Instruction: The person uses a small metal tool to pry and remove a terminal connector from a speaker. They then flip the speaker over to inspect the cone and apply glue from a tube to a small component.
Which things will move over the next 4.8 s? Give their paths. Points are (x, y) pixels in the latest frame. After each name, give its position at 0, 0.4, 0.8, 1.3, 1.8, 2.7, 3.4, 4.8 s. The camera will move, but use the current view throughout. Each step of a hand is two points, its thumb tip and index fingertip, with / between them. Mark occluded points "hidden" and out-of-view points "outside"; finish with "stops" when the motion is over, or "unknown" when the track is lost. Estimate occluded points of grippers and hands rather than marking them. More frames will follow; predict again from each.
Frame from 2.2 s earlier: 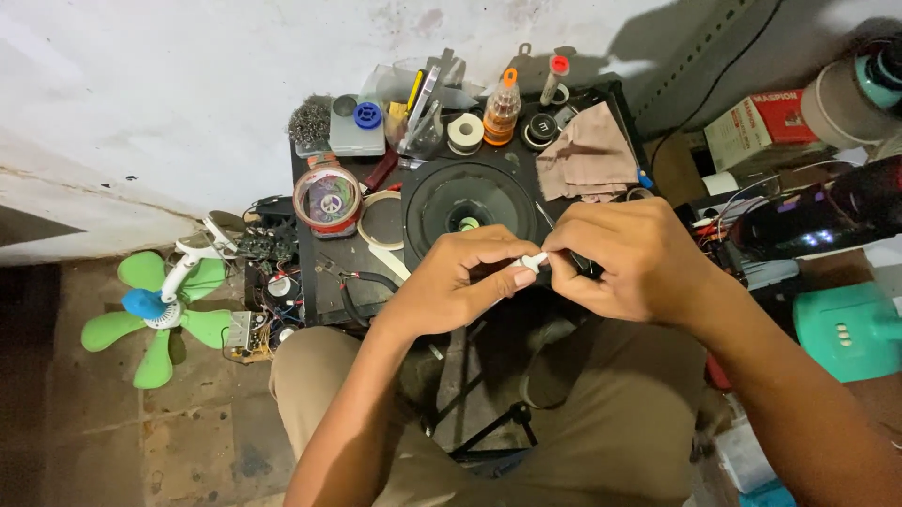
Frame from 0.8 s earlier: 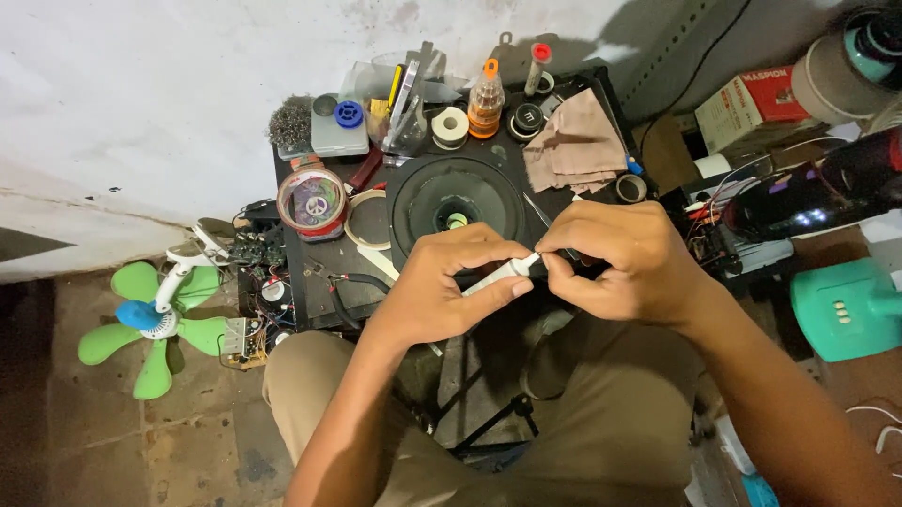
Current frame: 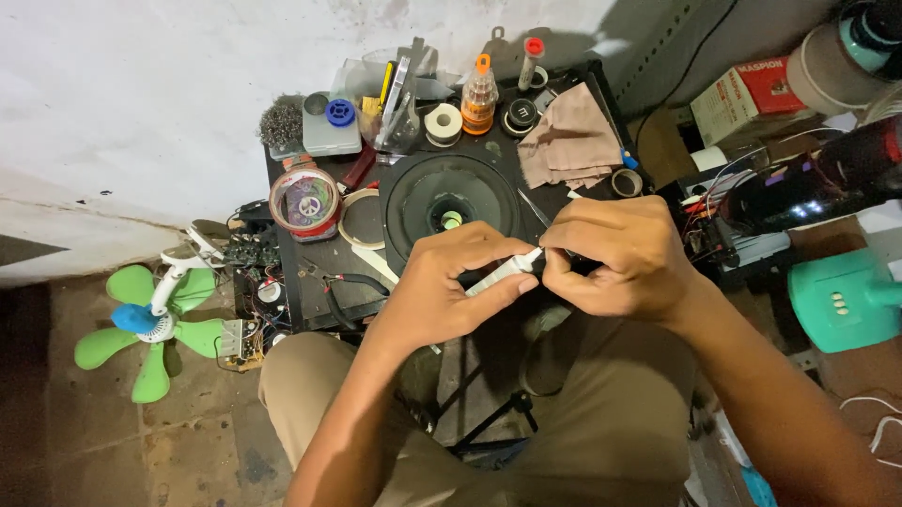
small white glue tube: (502, 273) (499, 273) (502, 268) (488, 253) (489, 253) (492, 252) (487, 244) (482, 238)
thin metal pin: hidden hidden hidden hidden hidden (532, 228) (511, 224) (503, 218)
left hand: (527, 278)/(537, 249) (521, 278)/(530, 252) (521, 281)/(524, 249) (505, 264)/(501, 231) (506, 264)/(502, 232) (509, 260)/(509, 229) (505, 251)/(504, 219) (497, 245)/(496, 217)
right hand: (555, 228)/(542, 253) (561, 236)/(565, 259) (561, 253)/(558, 269) (594, 253)/(588, 240) (580, 253)/(574, 235) (548, 228)/(555, 212) (524, 204)/(526, 197) (521, 197)/(521, 189)

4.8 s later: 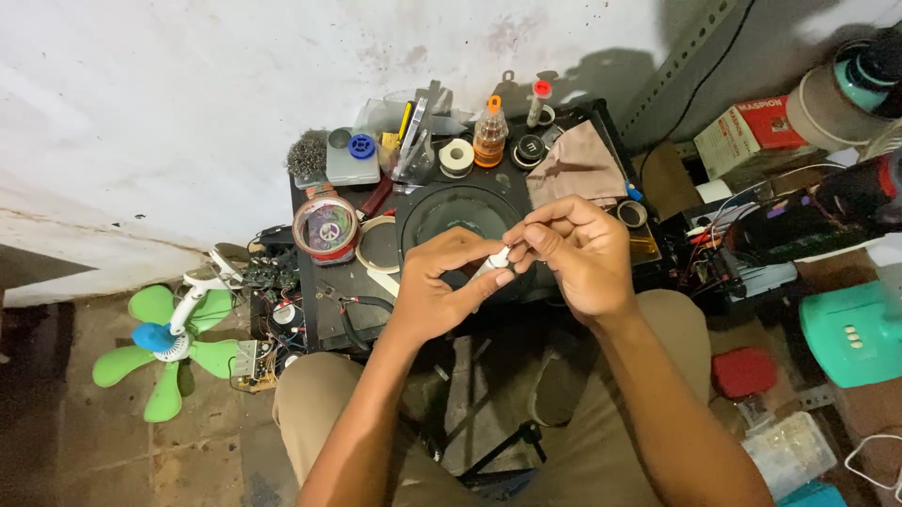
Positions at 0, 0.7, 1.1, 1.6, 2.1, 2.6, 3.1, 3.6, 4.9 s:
small white glue tube: (492, 263) (493, 262) (487, 259) (486, 257) (484, 257) (483, 258) (479, 249) (480, 252) (491, 254)
thin metal pin: (512, 245) (512, 244) (514, 237) (513, 236) (512, 233) (509, 236) (504, 226) (506, 233) (516, 239)
left hand: (507, 271)/(506, 244) (507, 269)/(506, 243) (505, 259)/(506, 231) (508, 256)/(510, 232) (504, 254)/(507, 232) (506, 256)/(502, 230) (495, 249)/(491, 226) (497, 253)/(495, 228) (512, 253)/(514, 235)
right hand: (529, 226)/(529, 218) (522, 225)/(526, 220) (523, 223)/(526, 218) (526, 219)/(526, 211) (524, 218)/(526, 212) (513, 226)/(516, 218) (523, 234)/(509, 206) (515, 232)/(504, 219) (523, 228)/(520, 227)

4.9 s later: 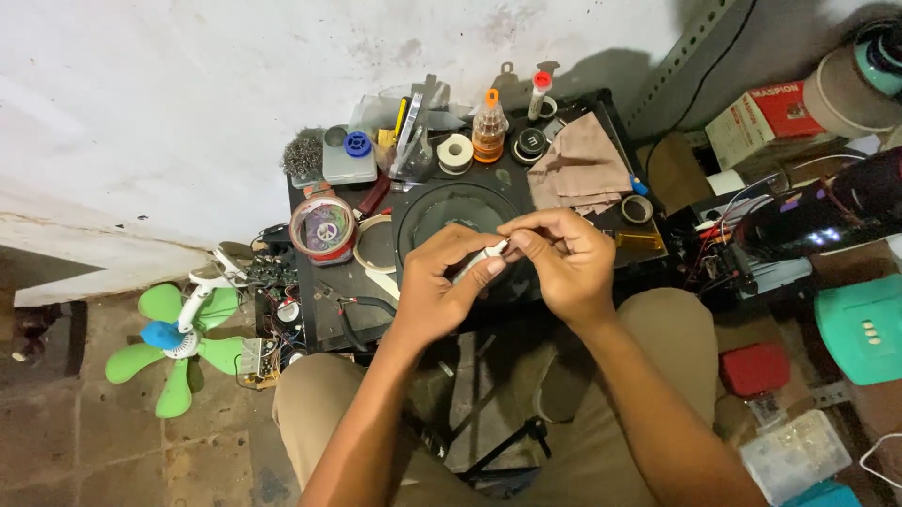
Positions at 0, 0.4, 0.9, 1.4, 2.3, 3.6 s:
thin metal pin: (509, 239) (504, 229) (501, 231) (499, 233) (557, 218) (501, 248)
left hand: (504, 255)/(506, 237) (492, 247)/(503, 231) (491, 246)/(502, 231) (489, 245)/(501, 231) (496, 254)/(499, 246) (511, 250)/(510, 253)
right hand: (517, 229)/(514, 227) (512, 226)/(509, 219) (508, 227)/(506, 223) (506, 233)/(497, 227) (578, 199)/(567, 210) (515, 240)/(510, 241)

